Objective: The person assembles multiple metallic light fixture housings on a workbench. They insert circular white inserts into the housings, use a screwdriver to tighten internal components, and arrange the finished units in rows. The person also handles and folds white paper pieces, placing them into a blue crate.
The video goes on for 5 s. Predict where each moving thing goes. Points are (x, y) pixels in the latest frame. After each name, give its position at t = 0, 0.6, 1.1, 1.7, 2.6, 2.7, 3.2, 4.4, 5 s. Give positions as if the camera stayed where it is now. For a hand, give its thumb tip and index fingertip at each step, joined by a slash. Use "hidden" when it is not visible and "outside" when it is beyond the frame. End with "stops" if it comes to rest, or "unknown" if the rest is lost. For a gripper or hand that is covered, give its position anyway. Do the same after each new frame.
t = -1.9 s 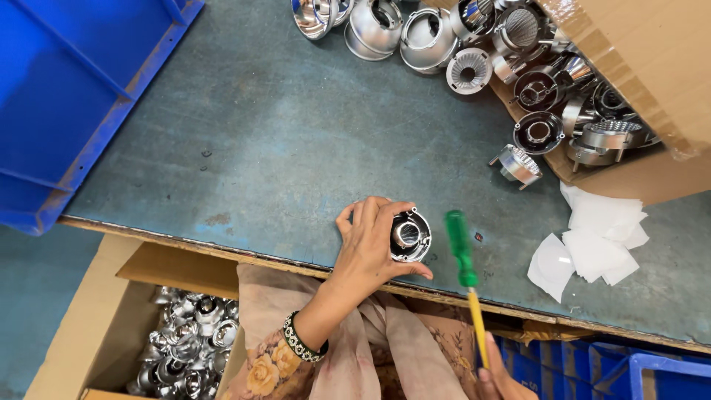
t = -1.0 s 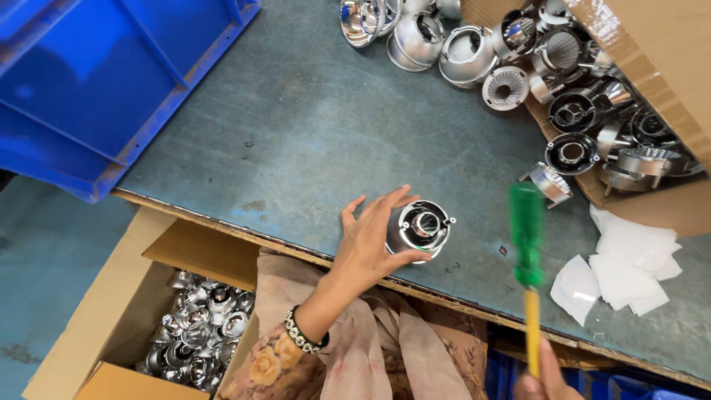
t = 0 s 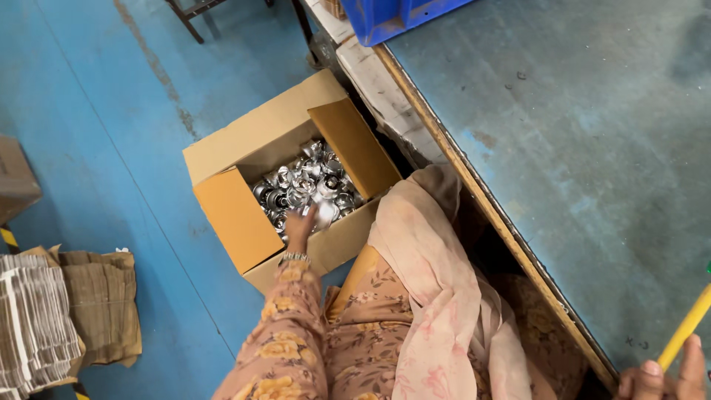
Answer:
screwdriver with green handle and yellow shaft: (689, 322) (705, 338) outside outside outside outside outside outside outside
left hand: (321, 200)/(307, 208) (322, 174)/(318, 170) (371, 133)/(370, 144) (559, 211)/(548, 211) (557, 209)/(545, 212) (555, 207)/(543, 211) (557, 208)/(543, 209) outside outside
right hand: (652, 364)/(697, 350) (648, 371)/(697, 357) outside outside outside outside outside (597, 341)/(613, 339) (633, 341)/(648, 338)

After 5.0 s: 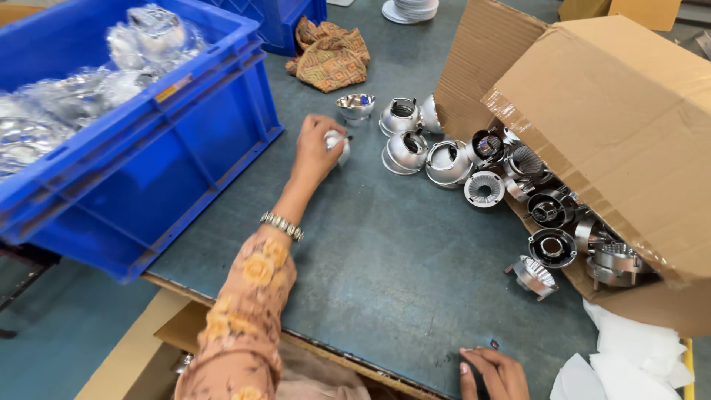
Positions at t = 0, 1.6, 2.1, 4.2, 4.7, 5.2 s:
silver cone housing: (334, 144) (301, 170) (306, 183) stops
silver cone housing: (339, 151) (309, 179) (359, 231) (371, 230) stops
left hand: (342, 142)/(340, 129) (316, 192)/(283, 146) (364, 259)/(357, 198) (382, 293)/(392, 276) (450, 206)/(450, 181) (454, 189)/(455, 152)
right hand: (464, 362)/(466, 353) outside (463, 367)/(457, 358) outside outside outside

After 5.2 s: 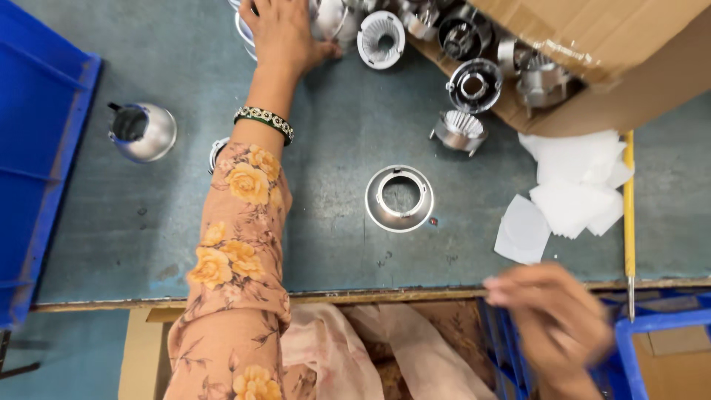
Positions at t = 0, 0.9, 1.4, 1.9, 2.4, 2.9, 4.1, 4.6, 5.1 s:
silver cone housing: (331, 17) (304, 144) (245, 228) (248, 215) stops
silver cone housing: hidden (318, 157) (314, 205) stops
silver cone housing: (332, 33) (286, 101) stops
silver cone housing: (247, 27) (247, 27) (247, 27) (247, 27) (259, 35) (169, 193) hidden (180, 195) (180, 195)
silver cone housing: outside outside outside outside outside outside outside outside (358, 79)
silver cone housing: outside outside outside outside outside outside outside outside (365, 126)
left hand: (336, 49)/outside (303, 189)/(285, 153) (237, 275)/(228, 238) (255, 130)/(235, 80) (255, 59)/(253, 29) (168, 232)/(156, 194) outside (229, 6)/outside (352, 122)/(359, 60)
right hand: (508, 287)/(506, 291) (473, 251)/(460, 247) (471, 251)/(458, 247) (471, 254)/(458, 249) (476, 257)/(474, 262) (473, 254)/(461, 253) (456, 256)/(448, 255) (470, 252)/(460, 252) (469, 251)/(459, 247)

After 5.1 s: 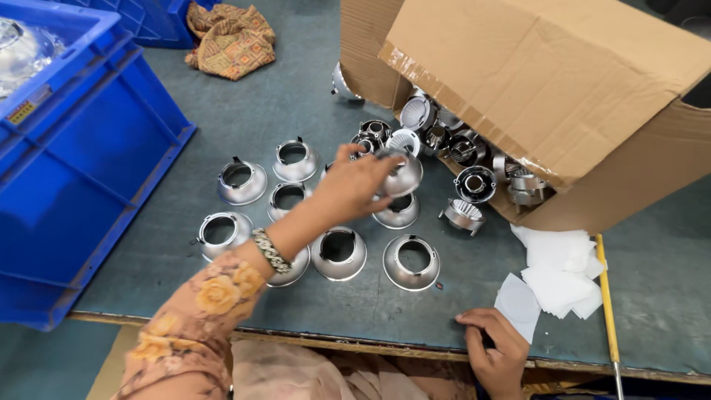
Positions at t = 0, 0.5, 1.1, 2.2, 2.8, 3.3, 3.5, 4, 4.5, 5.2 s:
silver cone housing: (411, 262) (411, 262) (411, 262) (411, 262) (411, 262) (422, 249) (427, 244) stops
silver cone housing: (399, 173) (360, 228) (354, 215) stops
silver cone housing: (343, 83) (343, 83) (343, 83) (282, 223) (393, 319) (394, 295) (404, 292) stops
left hand: (389, 202)/(403, 161) (353, 250)/(367, 211) (352, 178)/(352, 159) (238, 218)/(251, 222) (345, 318)/(350, 304) (350, 312)/(349, 300) (356, 311)/(355, 300) (355, 311)/(354, 302) stops
right hand: (472, 322)/(464, 316) (467, 325)/(459, 320) (473, 328)/(464, 322) (471, 317)/(463, 312) (382, 359)/(409, 293) (399, 331)/(420, 279) (424, 328)/(443, 288) (529, 330)/(538, 284) (539, 334)/(529, 286) (530, 342)/(501, 287)

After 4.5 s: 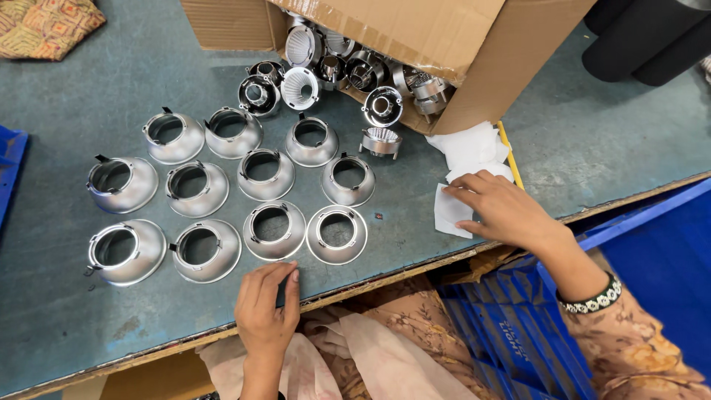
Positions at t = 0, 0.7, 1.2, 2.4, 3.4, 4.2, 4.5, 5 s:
white paper square: (453, 211) (453, 211) (453, 211) (443, 224) (440, 221) (437, 221) (443, 220) (440, 229)
stack of translucent round discs: hidden hidden hidden hidden (452, 201) (445, 208) (460, 173) (405, 254)
left hand: (294, 273)/(290, 264) (297, 274)/(292, 267) (296, 274)/(291, 266) (293, 274)/(288, 267) (443, 258)/(438, 233) (435, 256)/(432, 239) (438, 256)/(435, 241) (365, 237)/(400, 221)
right hand: (463, 229)/(446, 191) (458, 238)/(424, 200) (466, 232)/(439, 199) (456, 231)/(438, 200) (458, 220)/(443, 189) (452, 224)/(437, 193) (466, 189)/(449, 171) (413, 275)/(390, 236)

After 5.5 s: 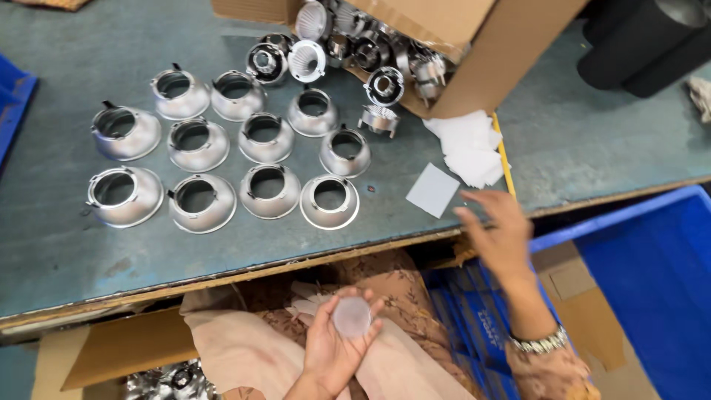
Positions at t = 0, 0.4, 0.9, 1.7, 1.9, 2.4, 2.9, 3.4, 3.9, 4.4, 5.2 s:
white paper square: (432, 190) (514, 194) hidden hidden hidden hidden hidden hidden hidden hidden hidden
stack of translucent round discs: (352, 317) (354, 322) (371, 324) (364, 313) (363, 302) (361, 300) (349, 290) (343, 291) (307, 277) (301, 229) hidden
single translucent round disc: hidden hidden hidden hidden hidden hidden (379, 259) (371, 188) (365, 185) (346, 192) (340, 193)
left hand: (336, 297)/(354, 292) (336, 304)/(355, 298) (356, 304)/(375, 301) (342, 291)/(367, 289) (351, 290)/(375, 269) (355, 288)/(369, 277) (341, 274)/(360, 269) (337, 274)/(353, 270) (309, 260)/(328, 259) (318, 213)/(312, 202) (326, 214)/(321, 199)
right hand: (458, 209)/(467, 190) (499, 197)/(507, 196) (447, 233)/(454, 226) (451, 264)/(463, 238) (438, 300)/(431, 272) (379, 294)/(370, 259) (391, 250)/(384, 238) (384, 185)/(388, 171) (383, 190)/(383, 181) (361, 204)/(359, 194) (358, 210)/(353, 203)

